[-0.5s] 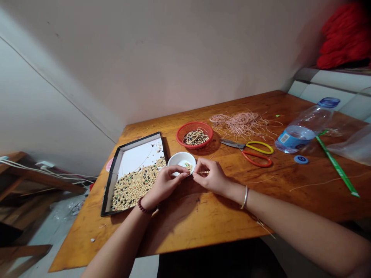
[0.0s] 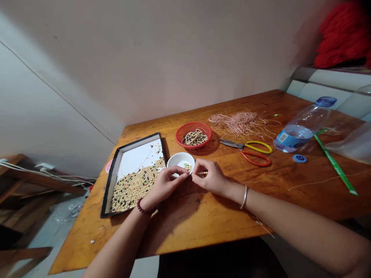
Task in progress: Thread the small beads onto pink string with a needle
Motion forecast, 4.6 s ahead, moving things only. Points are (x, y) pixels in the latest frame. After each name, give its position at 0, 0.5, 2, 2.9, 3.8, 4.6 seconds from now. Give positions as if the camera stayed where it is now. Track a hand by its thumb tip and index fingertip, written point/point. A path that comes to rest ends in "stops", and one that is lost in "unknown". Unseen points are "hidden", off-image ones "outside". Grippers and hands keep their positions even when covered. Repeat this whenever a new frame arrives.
needle and pink string with threaded beads: (202, 173) (201, 175) (202, 174) (199, 174) (200, 170) (197, 167)
left hand: (188, 175)/(190, 174) (189, 177)/(191, 176) (188, 175)/(189, 175) (188, 175)/(188, 177) (157, 169)/(156, 171) (161, 163)/(163, 164)
right hand: (193, 175)/(195, 176) (192, 178)/(194, 179) (193, 176)/(195, 176) (190, 178)/(186, 175) (191, 173)/(190, 174) (191, 165)/(192, 167)

